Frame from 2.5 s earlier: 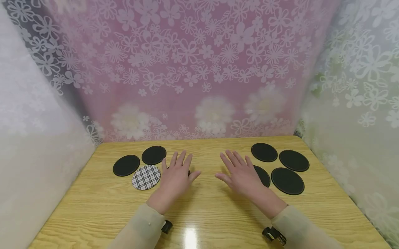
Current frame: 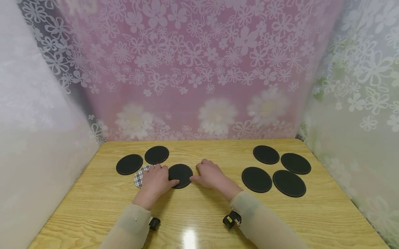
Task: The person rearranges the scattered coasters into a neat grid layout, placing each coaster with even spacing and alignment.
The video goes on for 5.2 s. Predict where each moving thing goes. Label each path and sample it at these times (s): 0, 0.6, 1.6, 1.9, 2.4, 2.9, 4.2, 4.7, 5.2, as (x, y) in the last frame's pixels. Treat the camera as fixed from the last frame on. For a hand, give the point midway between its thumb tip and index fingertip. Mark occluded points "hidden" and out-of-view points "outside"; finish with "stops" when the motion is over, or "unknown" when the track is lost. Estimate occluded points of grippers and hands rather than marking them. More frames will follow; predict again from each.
black round coaster: (180, 176) (180, 176) (179, 176) (179, 176) (181, 173) (188, 172) (195, 173) stops
left hand: (176, 177) (175, 178) (176, 177) (176, 176) (177, 174) (183, 174) (191, 175) stops
right hand: (199, 176) (198, 176) (196, 179) (196, 179) (198, 171) (204, 170) (211, 172) stops

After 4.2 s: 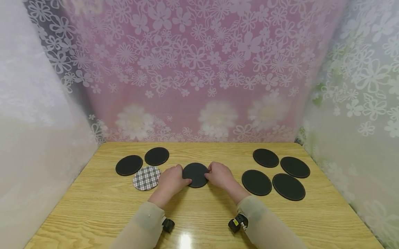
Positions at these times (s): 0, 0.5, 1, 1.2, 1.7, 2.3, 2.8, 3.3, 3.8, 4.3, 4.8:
left hand: (191, 177) (191, 178) (191, 179) (191, 179) (191, 176) (189, 168) (178, 159) (170, 154) (162, 156) (157, 156) (155, 159)
right hand: (211, 174) (211, 174) (211, 174) (211, 175) (212, 175) (209, 166) (204, 158) (198, 153) (189, 153) (185, 151) (184, 153)

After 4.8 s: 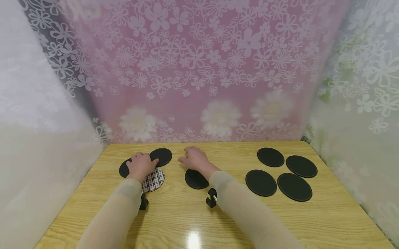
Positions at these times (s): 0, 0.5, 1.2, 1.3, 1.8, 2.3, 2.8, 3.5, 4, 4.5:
black round coaster: (161, 157) (161, 157) (162, 157) (161, 157) (162, 156) (162, 156) (162, 154) (168, 151) (175, 151) (182, 151)
left hand: (158, 160) (158, 160) (159, 160) (158, 160) (158, 159) (158, 159) (159, 157) (166, 154) (172, 155) (178, 156)
right hand: (186, 153) (181, 155) (178, 158) (178, 158) (177, 159) (176, 159) (177, 158) (184, 150) (190, 150) (197, 150)

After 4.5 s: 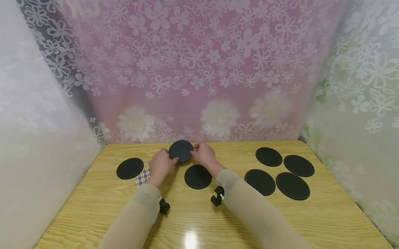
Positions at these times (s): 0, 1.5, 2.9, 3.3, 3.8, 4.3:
black round coaster: (181, 151) (197, 154) stops
left hand: (178, 156) (194, 158) (194, 158) (193, 159) (192, 157) (183, 158)
right hand: (196, 149) (212, 153) (211, 155) (211, 155) (212, 152) (208, 153)

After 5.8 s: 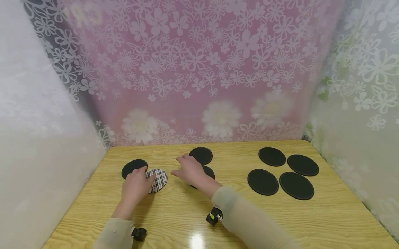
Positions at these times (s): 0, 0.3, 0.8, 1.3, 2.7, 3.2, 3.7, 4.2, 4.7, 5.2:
black and white plaid coaster: (153, 181) (153, 181) (153, 181) (153, 181) (153, 180) (153, 180) (155, 177) (163, 172) (172, 169) (174, 172)
left hand: (155, 171) (152, 173) (147, 177) (149, 184) (149, 186) (149, 184) (151, 181) (159, 175) (167, 172) (169, 175)
right hand: (179, 165) (174, 168) (170, 173) (172, 178) (170, 180) (170, 179) (173, 178) (180, 169) (188, 166) (190, 168)

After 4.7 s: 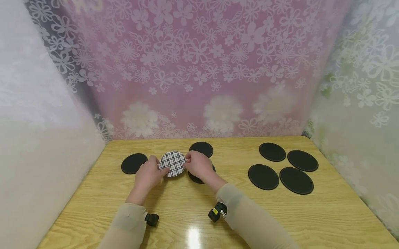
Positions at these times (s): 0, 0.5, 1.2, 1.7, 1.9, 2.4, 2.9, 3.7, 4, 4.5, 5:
left hand: (168, 167) (170, 170) (170, 173) (171, 174) (171, 174) (170, 173) (170, 173) (169, 168) (164, 165) (153, 161) (141, 159)
right hand: (189, 161) (191, 164) (192, 166) (191, 167) (191, 167) (191, 167) (191, 167) (192, 165) (190, 161) (181, 154) (173, 154)

